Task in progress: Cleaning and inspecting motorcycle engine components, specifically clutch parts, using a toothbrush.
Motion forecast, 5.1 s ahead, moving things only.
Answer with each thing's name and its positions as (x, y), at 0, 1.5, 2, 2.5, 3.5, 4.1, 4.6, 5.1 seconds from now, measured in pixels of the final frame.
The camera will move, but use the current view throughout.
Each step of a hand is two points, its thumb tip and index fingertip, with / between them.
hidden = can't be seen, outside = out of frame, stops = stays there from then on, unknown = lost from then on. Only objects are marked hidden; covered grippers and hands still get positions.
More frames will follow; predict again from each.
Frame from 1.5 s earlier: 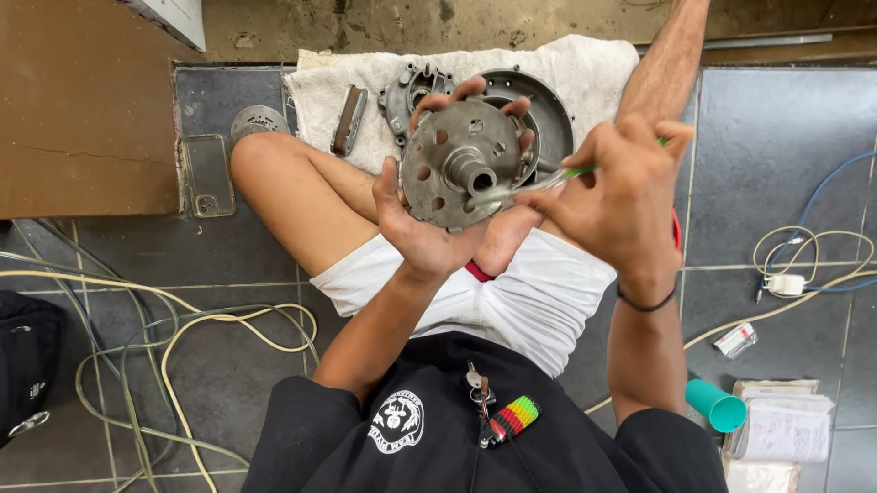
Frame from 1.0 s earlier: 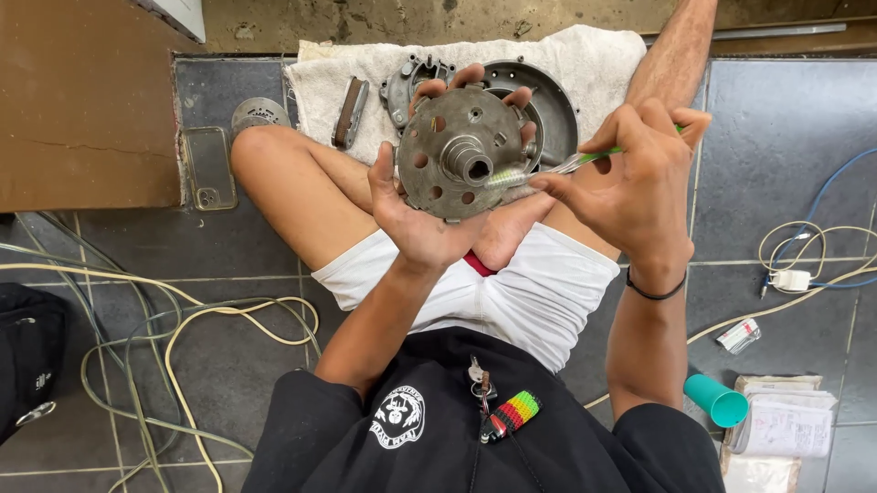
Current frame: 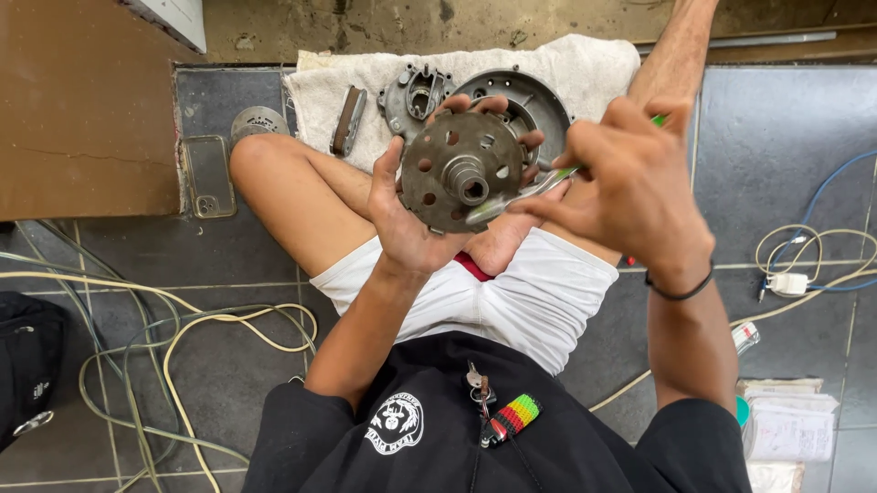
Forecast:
round metal clutch housing with holes and central shaft: (462, 171) (465, 184) (465, 186) (472, 188) (444, 153) (443, 163) stops
green and clear toothbrush: (565, 173) (580, 148) (608, 118) (621, 123) (534, 198) (509, 233) (531, 217) (538, 212)
left hand: (403, 140)/(463, 98) (424, 130)/(501, 115) (426, 130)/(499, 119) (430, 131)/(505, 120) (376, 142)/(421, 72) (375, 151)/(416, 94) (379, 156)/(422, 99) (373, 156)/(418, 102)
right hand: (513, 205)/(571, 172) (523, 191)/(579, 145) (551, 165)/(618, 93) (568, 174)/(640, 107) (547, 220)/(556, 212) (520, 255)/(523, 243) (541, 237)/(549, 228) (546, 230)/(554, 220)

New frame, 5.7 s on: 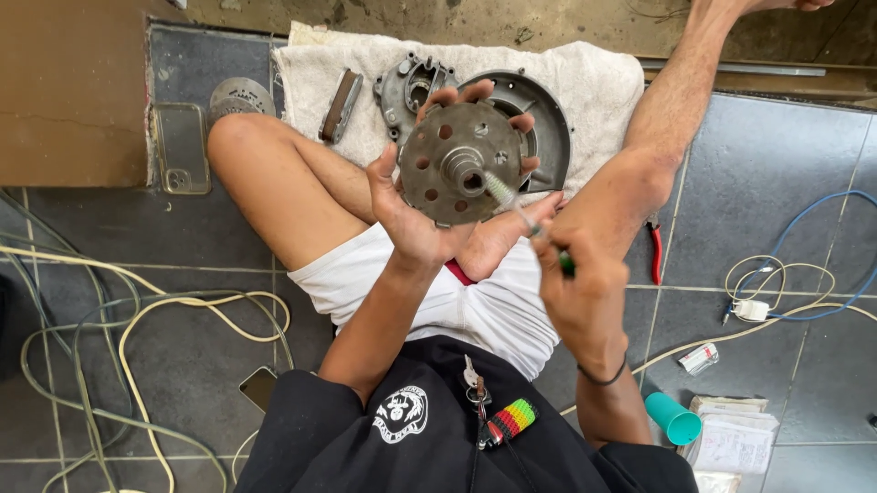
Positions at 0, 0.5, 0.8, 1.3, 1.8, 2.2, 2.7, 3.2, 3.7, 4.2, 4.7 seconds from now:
round metal clutch housing with holes and central shaft: (460, 163) (465, 161) (467, 162) (455, 164) (470, 174) (463, 166) (480, 176) (470, 172) (455, 185) (480, 194) (506, 175)
green and clear toothbrush: (529, 222) (539, 216) (526, 212) (512, 219) (520, 205) (527, 214) (578, 192) (561, 205) (502, 215) (518, 199) (581, 167)
left hand: (390, 147)/(453, 96) (398, 145)/(461, 92) (397, 148)/(455, 94) (383, 166)/(430, 103) (402, 167)/(452, 111) (395, 153)/(447, 99) (413, 150)/(475, 106) (404, 150)/(463, 96) (404, 159)/(457, 123) (434, 162)/(496, 127) (455, 132)/(533, 101)
right hand: (539, 241)/(550, 240) (549, 237)/(559, 230) (534, 234)/(537, 227) (511, 238)/(517, 244) (525, 228)/(528, 217) (529, 239)/(539, 241) (580, 214)/(587, 215) (571, 230)/(565, 208) (505, 229)/(508, 227) (525, 213)/(526, 209) (595, 176)/(600, 168)

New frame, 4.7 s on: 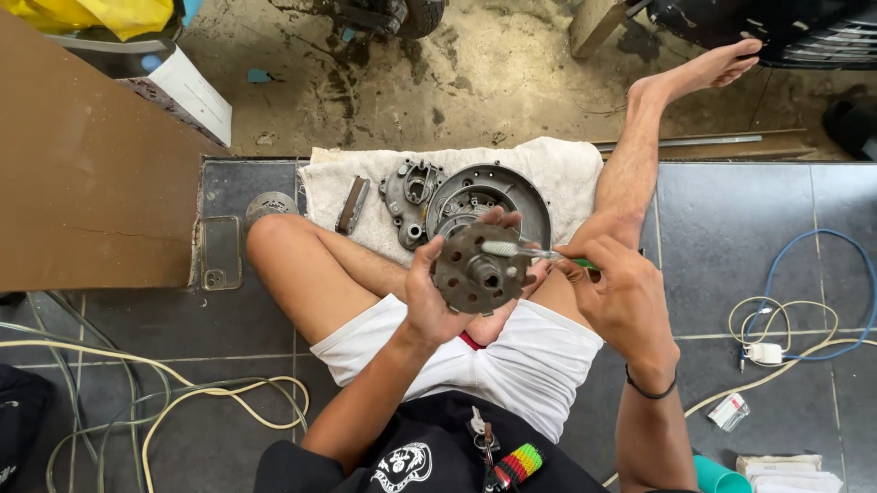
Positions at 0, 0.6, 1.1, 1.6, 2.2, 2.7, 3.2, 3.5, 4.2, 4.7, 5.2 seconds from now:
round metal clutch housing with holes and central shaft: (480, 267) (497, 215) (506, 204) (531, 255) (536, 274) (523, 256) (498, 256) (492, 251) (474, 244) stops
green and clear toothbrush: (541, 255) (577, 151) (575, 107) (573, 145) (591, 177) (605, 175) (606, 200) (583, 251) (574, 239) (572, 262) (570, 271)
left hand: (432, 236)/(493, 207) (441, 177)/(508, 139) (453, 158)/(522, 121) (488, 204)/(568, 195) (495, 231)/(566, 216) (472, 224)/(543, 176) (446, 225)/(510, 173) (440, 227)/(498, 173) (410, 232)/(455, 167) (403, 237)/(444, 169) (404, 240)/(443, 169)
right hand: (553, 261)/(557, 254) (555, 173)/(595, 139) (538, 146)/(588, 97) (543, 202)/(592, 137) (552, 225)/(607, 161) (562, 210)/(630, 165) (562, 237)/(619, 191) (551, 286)/(588, 246) (548, 256)/(582, 233) (588, 282)/(585, 257) (577, 325)/(582, 268)

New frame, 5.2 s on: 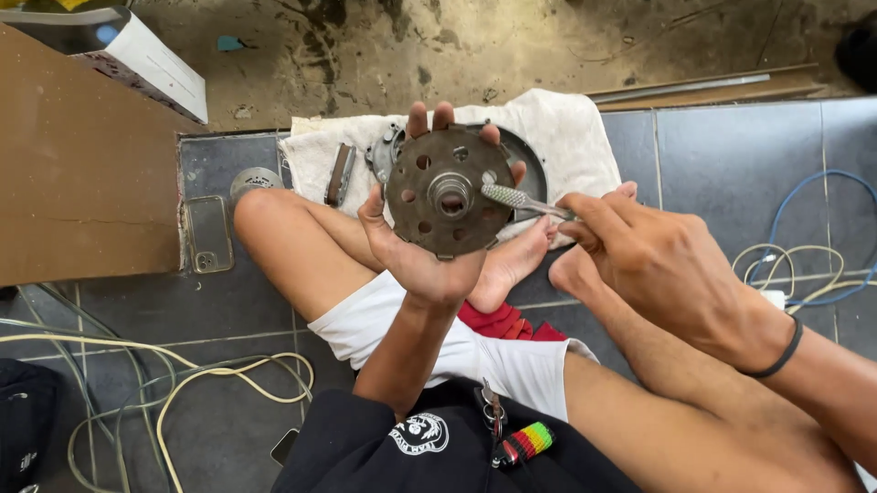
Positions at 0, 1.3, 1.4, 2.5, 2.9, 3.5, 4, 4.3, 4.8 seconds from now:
round metal clutch housing with holes and central shaft: (449, 192) (444, 180) (445, 179) (449, 175) (438, 170) (444, 176) (442, 167) stops
green and clear toothbrush: (555, 211) (514, 247) (513, 244) (518, 244) (528, 219) (509, 236) (513, 233) (504, 249) (500, 247)
left hand: (381, 185)/(419, 107) (377, 165)/(423, 92) (378, 164)/(422, 91) (386, 160)/(429, 89) (372, 161)/(417, 87) (378, 161)/(427, 90) (377, 147)/(430, 78) (383, 146)/(444, 82) (379, 149)/(438, 77)
right hand: (563, 266)/(567, 206) (542, 275)/(520, 242) (557, 273)/(533, 231) (543, 267)/(524, 232) (543, 259)/(527, 218) (531, 259)/(512, 225) (540, 260)/(526, 218) (528, 269)/(509, 233) (521, 271)/(506, 233)

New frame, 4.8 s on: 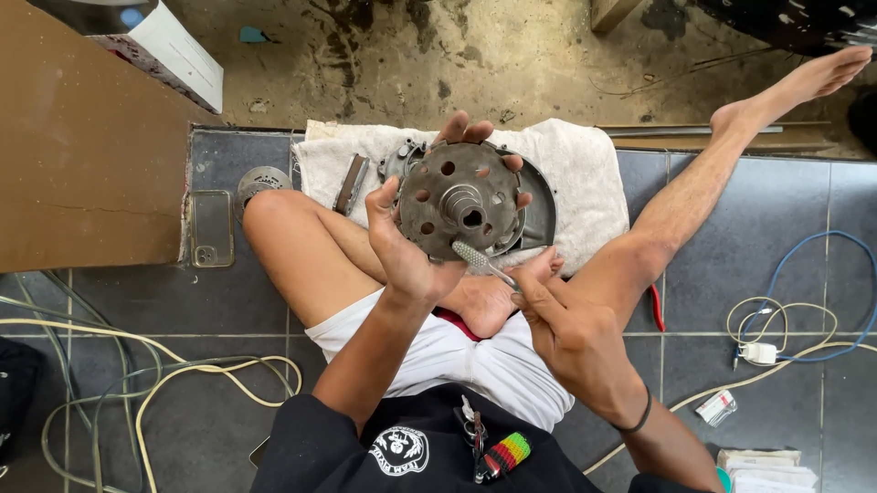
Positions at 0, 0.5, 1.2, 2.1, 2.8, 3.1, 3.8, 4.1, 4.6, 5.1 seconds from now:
round metal clutch housing with holes and central shaft: (459, 200) (459, 200) (460, 198) (481, 209) (480, 216) (472, 210) (494, 212) (497, 222) (485, 215) (489, 222)
green and clear toothbrush: (507, 279) (506, 275) (533, 249) (567, 226) (607, 196) (616, 197) (565, 251) (566, 252) (600, 228) (593, 230)
left hand: (397, 177)/(462, 112) (394, 178)/(455, 112) (396, 174)/(461, 107) (434, 163)/(519, 128) (436, 167)/(522, 139) (425, 164)/(505, 131) (446, 169)/(528, 124) (450, 177)/(530, 140) (433, 174)/(511, 133) (439, 181)/(516, 141)
right hand: (526, 305)/(514, 267) (547, 279)/(536, 239) (553, 284)/(539, 241) (553, 233)/(589, 211) (562, 214)/(610, 193) (576, 214)/(633, 190) (544, 256)/(560, 239) (542, 258)/(566, 244) (553, 240)/(599, 224) (549, 248)/(593, 223)

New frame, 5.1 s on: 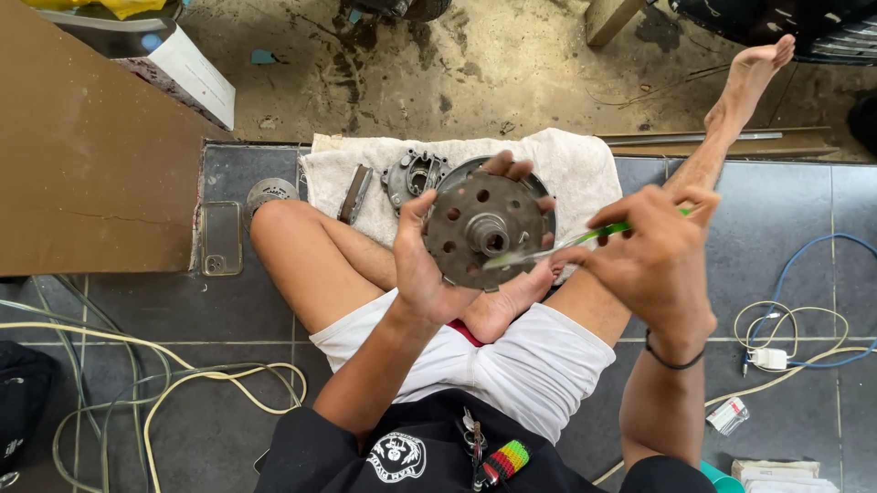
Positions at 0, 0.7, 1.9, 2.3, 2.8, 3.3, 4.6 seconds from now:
round metal clutch housing with holes and central shaft: (484, 230) (483, 226) (485, 227) (475, 227) (482, 224) (493, 231) (466, 217)
green and clear toothbrush: (586, 237) (588, 234) (578, 242) (576, 246) (579, 241) (543, 254) (562, 243)
left hand: (435, 193)/(507, 153) (435, 184)/(508, 142) (431, 197)/(497, 146) (414, 204)/(480, 144) (423, 198)/(488, 138) (434, 207)/(503, 150) (406, 198)/(463, 135)
right hand: (544, 255)/(586, 230) (549, 248)/(600, 226) (543, 251)/(594, 238) (542, 257)/(588, 244) (543, 256)/(597, 238) (519, 266)/(558, 252) (534, 249)/(582, 241)

